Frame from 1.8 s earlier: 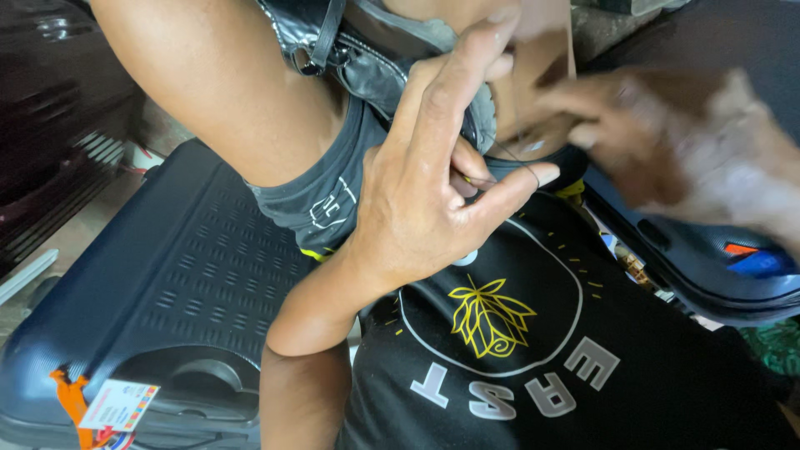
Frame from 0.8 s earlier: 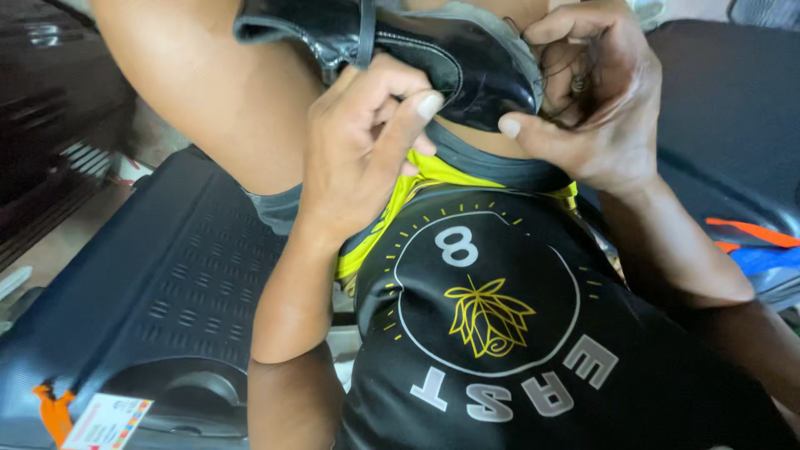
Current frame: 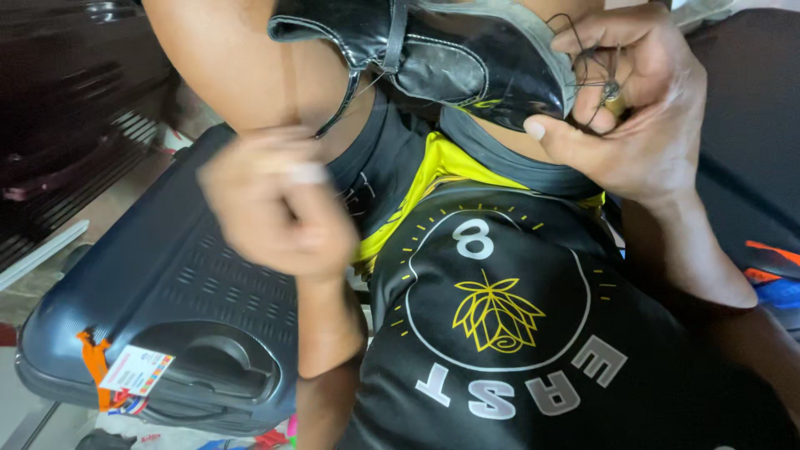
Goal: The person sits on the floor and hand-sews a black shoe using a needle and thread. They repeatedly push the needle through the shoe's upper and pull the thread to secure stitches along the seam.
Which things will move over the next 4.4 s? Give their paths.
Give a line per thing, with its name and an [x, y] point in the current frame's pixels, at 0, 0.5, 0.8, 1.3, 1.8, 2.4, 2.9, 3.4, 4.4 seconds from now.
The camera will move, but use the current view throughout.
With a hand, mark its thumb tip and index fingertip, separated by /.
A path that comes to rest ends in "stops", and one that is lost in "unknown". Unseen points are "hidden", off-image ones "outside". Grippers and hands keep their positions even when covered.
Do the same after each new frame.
black strapped shoe: [431, 53] [425, 48] [426, 42] [420, 50] [421, 51] [420, 50] [423, 40] [420, 41] [419, 12]
sewing awl with yellowish handle: [609, 93] [602, 103] [598, 106] [627, 137] [676, 72] [661, 102] [657, 115] [639, 75] outside
black thread: [578, 69] [575, 86] [566, 95] [560, 128] [565, 125] [578, 130] [578, 116] hidden hidden
left hand: [312, 152]/[317, 141] [438, 84]/[436, 78] [448, 96]/[418, 110] [453, 103]/[407, 118] [455, 101]/[404, 117] [448, 95]/[389, 123] [451, 104]/[431, 109] [461, 114]/[444, 109] [457, 98]/[415, 107]
right hand: [536, 123]/[579, 46] [525, 132]/[564, 52] [518, 140]/[549, 60] [596, 179]/[580, 94] [628, 105]/[608, 73] [595, 132]/[606, 126] [610, 137]/[613, 136] [597, 101]/[607, 117] outside/[552, 49]

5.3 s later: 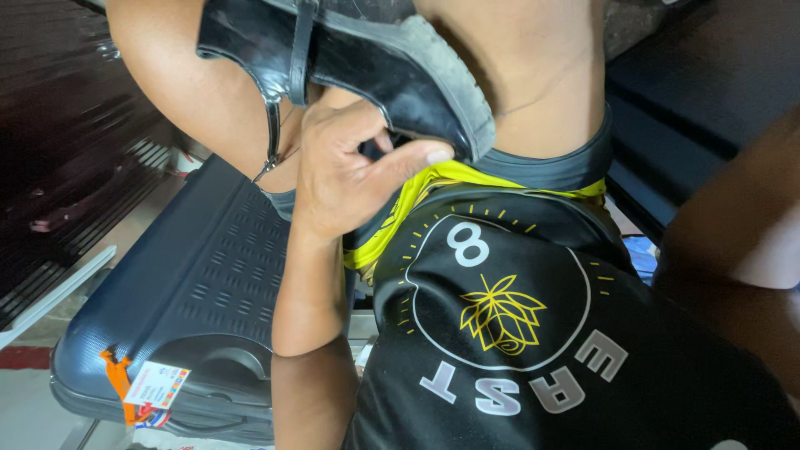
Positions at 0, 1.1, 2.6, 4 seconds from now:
black strapped shoe: [356, 60] [353, 46] [362, 38] [374, 52]
sewing awl with yellowish handle: hidden [514, 96] [497, 88] [519, 85]
black thread: [525, 106] [508, 131] [488, 123] [521, 107]
left hand: [445, 153]/[399, 156] [462, 128]/[409, 122] [471, 114]/[419, 84] [468, 110]/[410, 127]
right hand: [655, 44]/[649, 43] [547, 113]/[514, 87] [503, 94]/[532, 90] [505, 89]/[508, 84]

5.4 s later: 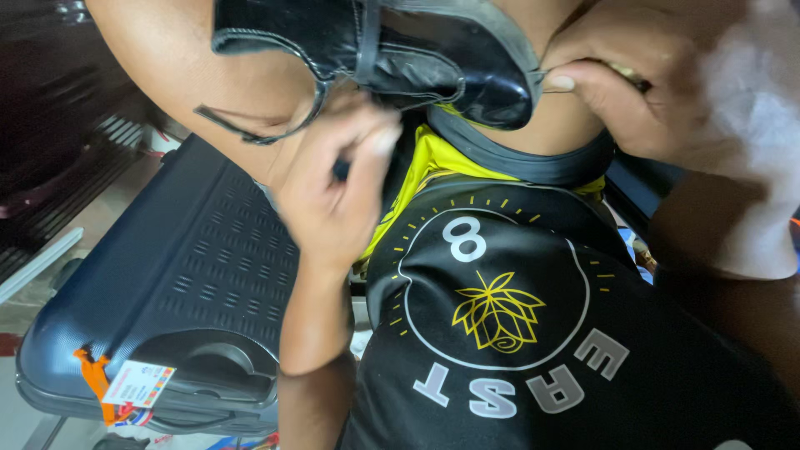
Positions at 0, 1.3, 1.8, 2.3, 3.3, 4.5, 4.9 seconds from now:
black strapped shoe: [394, 53] [389, 42] [378, 46] [373, 52] [378, 48] [380, 56] [384, 51]
sewing awl with yellowish handle: [606, 72] [617, 55] [537, 85] [520, 92] [633, 78] [586, 131] [572, 137]
black thread: [419, 105] [443, 108] hidden hidden [534, 91] [531, 127] [520, 112]
left hand: [392, 136]/[381, 125] [398, 115]/[411, 117] [427, 101]/[414, 126] [429, 108]/[417, 133] [426, 104]/[421, 109] [506, 153]/[526, 86] [512, 105]/[508, 92]
right hand: [541, 75]/[548, 65] [563, 77]/[555, 61] [564, 97]/[559, 81] [538, 92]/[545, 83] [565, 82]/[654, 89] [559, 155]/[578, 129] [553, 145]/[578, 131]

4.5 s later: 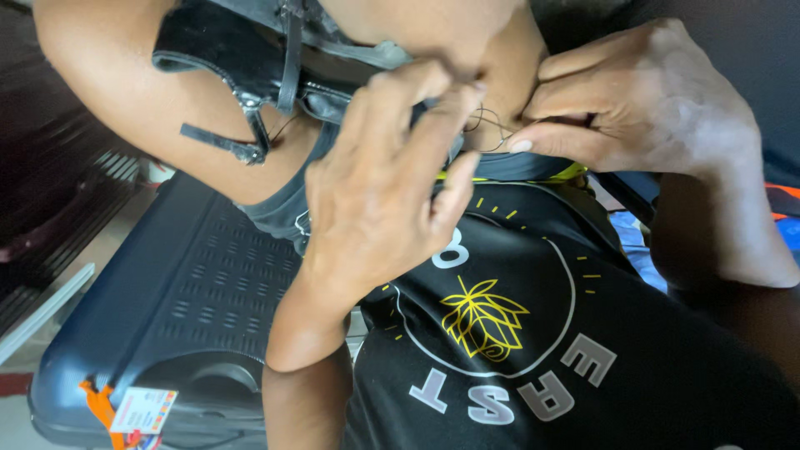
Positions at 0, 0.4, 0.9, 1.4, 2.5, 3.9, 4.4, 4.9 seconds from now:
black strapped shoe: [319, 75] [320, 70] [309, 75] [307, 75] [314, 85] [344, 71] [338, 74] [330, 80]
sewing awl with yellowish handle: [550, 122] [537, 130] [520, 136] [504, 143] hidden [506, 117] [507, 114] [504, 126]
black thread: [488, 125] [475, 111] [482, 116] [403, 111] [476, 118] [307, 155] [255, 180] [339, 125]
left hand: [460, 154]/[464, 88] [456, 107]/[448, 96] [393, 134]/[384, 102] [383, 130]/[381, 71] [495, 177]/[427, 53] [179, 183]/[184, 225] [386, 117]/[379, 112] [376, 130]/[335, 148]
right hand: [526, 149]/[542, 121] [518, 140]/[543, 123] [557, 124]/[573, 83] [473, 168]/[475, 131] [549, 57]/[564, 17] [443, 141]/[469, 77] [441, 148]/[465, 82] [456, 190]/[456, 66]

